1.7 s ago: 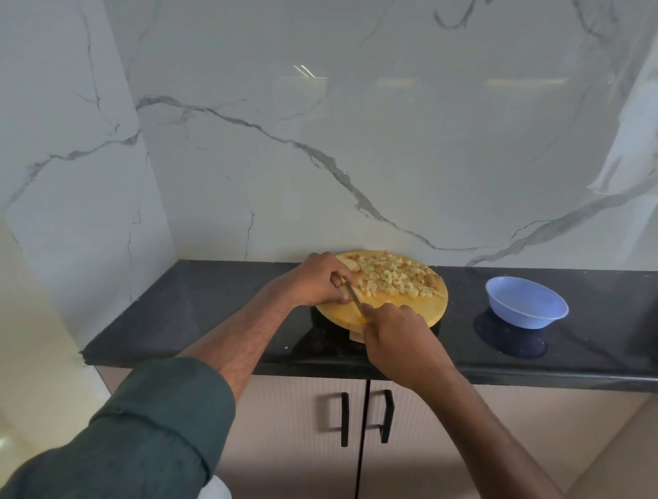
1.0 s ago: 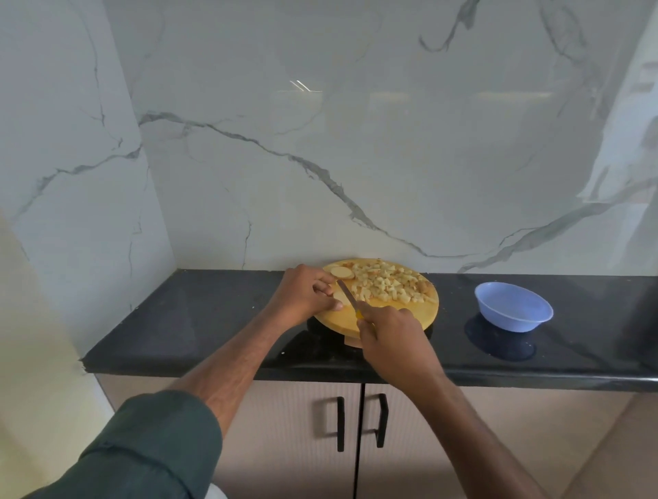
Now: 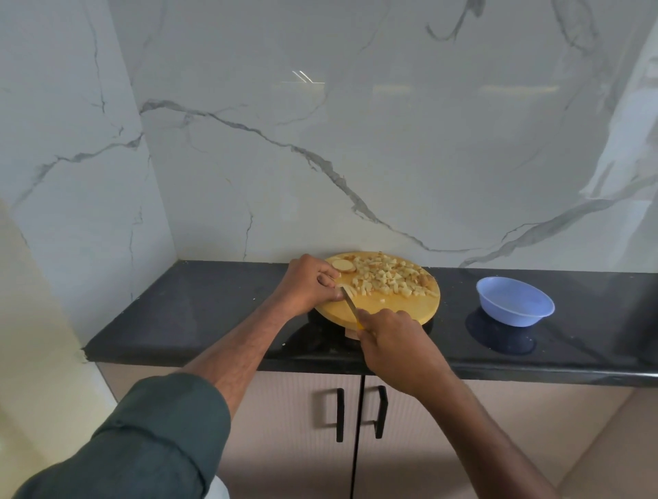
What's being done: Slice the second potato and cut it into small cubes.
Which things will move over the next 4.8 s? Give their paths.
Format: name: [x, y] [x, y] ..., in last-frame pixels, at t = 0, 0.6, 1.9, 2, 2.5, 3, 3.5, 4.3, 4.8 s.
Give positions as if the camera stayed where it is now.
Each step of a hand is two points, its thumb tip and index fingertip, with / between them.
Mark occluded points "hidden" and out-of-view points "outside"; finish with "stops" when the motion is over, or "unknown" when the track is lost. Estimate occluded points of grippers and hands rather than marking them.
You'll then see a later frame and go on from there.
yellow-handled knife: [354, 309] [354, 299] [352, 311] [358, 319] [389, 311] [386, 310] [382, 313] [375, 309] [360, 306]
left hand: [342, 298]/[339, 277] [342, 300]/[333, 275] [339, 293]/[339, 286] [338, 293]/[338, 285] [339, 298]/[364, 285] [339, 300]/[366, 275] [343, 303]/[358, 282] [344, 305]/[349, 292] [336, 304]/[338, 288]
right hand: [361, 321]/[352, 302] [360, 310]/[354, 287] [356, 322]/[349, 307] [364, 327]/[354, 308] [394, 318]/[387, 296] [391, 317]/[385, 296] [389, 321]/[384, 298] [380, 320]/[375, 298] [364, 318]/[359, 299]

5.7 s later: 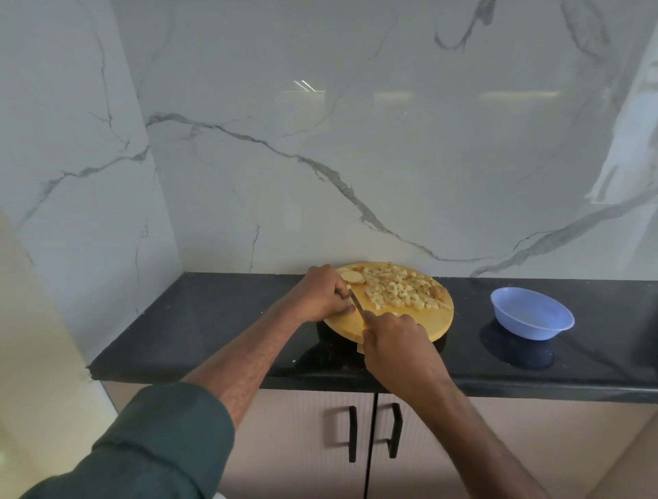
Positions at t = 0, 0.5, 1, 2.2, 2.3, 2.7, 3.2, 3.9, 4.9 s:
yellow-handled knife: [360, 309] [374, 311] [359, 308] [371, 315] [376, 315] [358, 311] [353, 306] [356, 313] [381, 320]
left hand: [354, 311]/[348, 311] [354, 309]/[350, 301] [351, 311]/[347, 304] [351, 309]/[348, 301] [351, 311]/[346, 301] [346, 312]/[342, 304] [348, 309]/[344, 299] [346, 306]/[344, 298] [347, 287]/[350, 288]
right hand: [366, 321]/[360, 305] [385, 325]/[376, 312] [366, 319]/[358, 303] [382, 329]/[373, 313] [386, 328]/[377, 310] [366, 324]/[358, 304] [360, 318]/[353, 306] [361, 323]/[355, 309] [389, 329]/[381, 305]

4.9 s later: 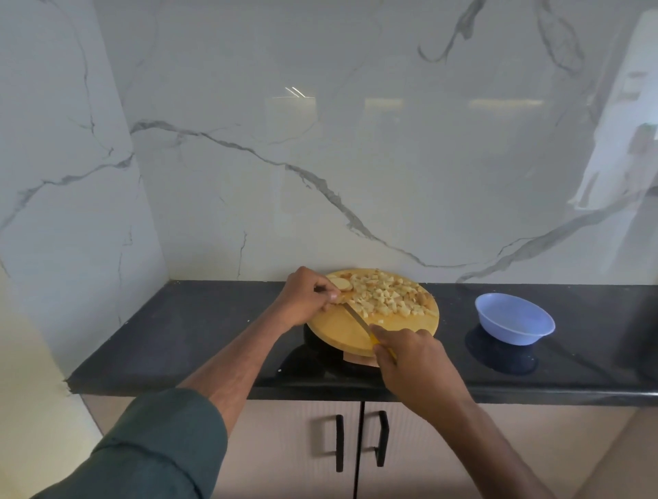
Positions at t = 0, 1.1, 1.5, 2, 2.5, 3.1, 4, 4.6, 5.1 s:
yellow-handled knife: [367, 328] [367, 318] [362, 314] [357, 313] [351, 318] [362, 312] [336, 312] [342, 326] [340, 316]
pale potato piece: [335, 297] [322, 297] [315, 299] [312, 307] [312, 305] [311, 303] [326, 302] [329, 303] [322, 299]
left hand: [334, 295]/[337, 296] [327, 297]/[321, 292] [322, 308]/[335, 301] [328, 314]/[328, 298] [328, 308]/[352, 294] [331, 312]/[333, 304] [331, 318]/[339, 296] [331, 314]/[342, 311] [332, 316]/[328, 289]
right hand: [375, 337]/[366, 313] [373, 328]/[367, 309] [368, 326]/[363, 307] [363, 332]/[359, 307] [363, 339]/[357, 309] [369, 329]/[362, 306] [339, 328]/[335, 304] [351, 346]/[343, 325] [347, 332]/[341, 304]

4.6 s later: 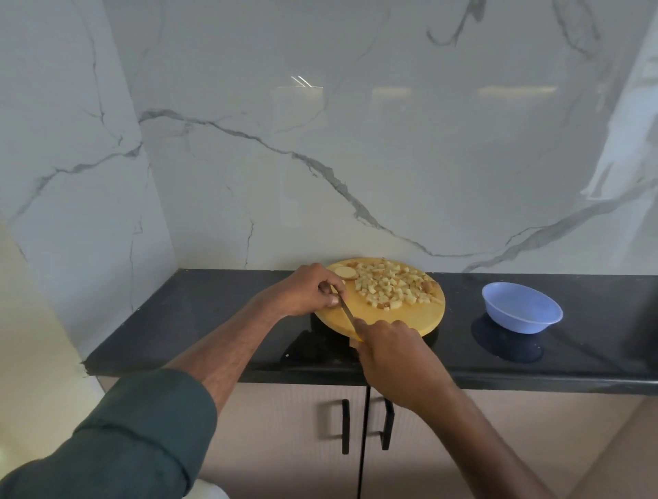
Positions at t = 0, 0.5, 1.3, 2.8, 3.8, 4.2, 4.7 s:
yellow-handled knife: [349, 313] [346, 303] [338, 300] [339, 306] [337, 306] [341, 310] [347, 321]
left hand: [337, 302]/[348, 299] [338, 304]/[335, 277] [336, 305]/[341, 285] [333, 305]/[328, 286] [334, 302]/[327, 294] [331, 302]/[343, 293] [331, 300]/[341, 292]
right hand: [357, 332]/[350, 312] [353, 318]/[348, 291] [343, 314]/[338, 309] [347, 323]/[341, 298] [343, 327]/[337, 309] [346, 327]/[339, 310] [355, 335]/[346, 311]

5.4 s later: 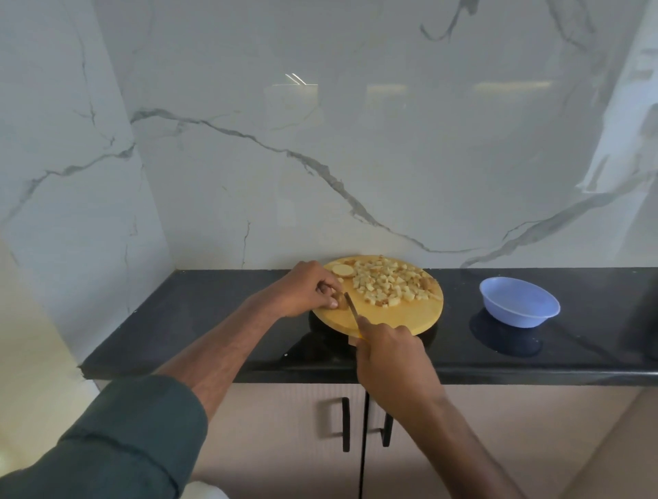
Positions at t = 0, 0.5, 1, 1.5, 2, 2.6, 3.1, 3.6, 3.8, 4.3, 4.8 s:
yellow-handled knife: [355, 313] [356, 311] [352, 302] [354, 303] [351, 296] [344, 292] [357, 311] [348, 299] [346, 297] [341, 295] [351, 301]
left hand: [335, 305]/[343, 287] [338, 303]/[342, 295] [345, 306]/[331, 313] [342, 298]/[345, 300] [342, 297]/[329, 311] [340, 296]/[324, 308] [341, 294]/[338, 300] [338, 296]/[334, 307] [338, 296]/[331, 308] [331, 294]/[334, 302] [338, 293]/[336, 301]
right hand: [359, 330]/[353, 309] [360, 330]/[356, 308] [357, 323]/[353, 311] [360, 319]/[355, 306] [356, 312]/[352, 292] [349, 308]/[344, 290] [370, 325]/[360, 306] [355, 312]/[348, 288] [351, 311]/[345, 291] [345, 307]/[339, 296] [367, 324]/[358, 305]

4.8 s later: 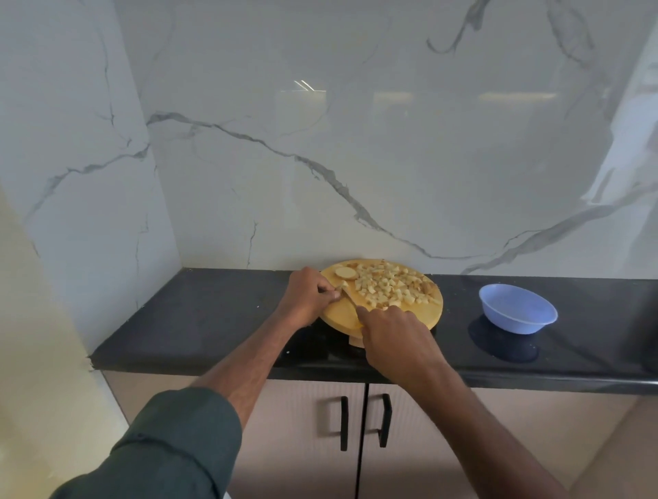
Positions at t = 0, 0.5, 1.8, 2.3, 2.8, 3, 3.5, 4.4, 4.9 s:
yellow-handled knife: [353, 302] [347, 298] [341, 299] [366, 304] [354, 301] [354, 301] [357, 304] [383, 293] [373, 292]
left hand: [340, 294]/[338, 302] [337, 296]/[336, 300] [333, 295]/[334, 300] [349, 291]/[347, 294] [323, 288]/[345, 267] [319, 290]/[351, 285] [319, 277]/[346, 263] [354, 272]/[355, 266] [347, 262]/[343, 260]
right hand: [367, 325]/[359, 306] [353, 316]/[349, 291] [345, 311]/[339, 301] [376, 317]/[368, 295] [364, 316]/[357, 292] [367, 315]/[357, 292] [371, 320]/[361, 296] [391, 304]/[385, 283] [381, 303]/[374, 281]

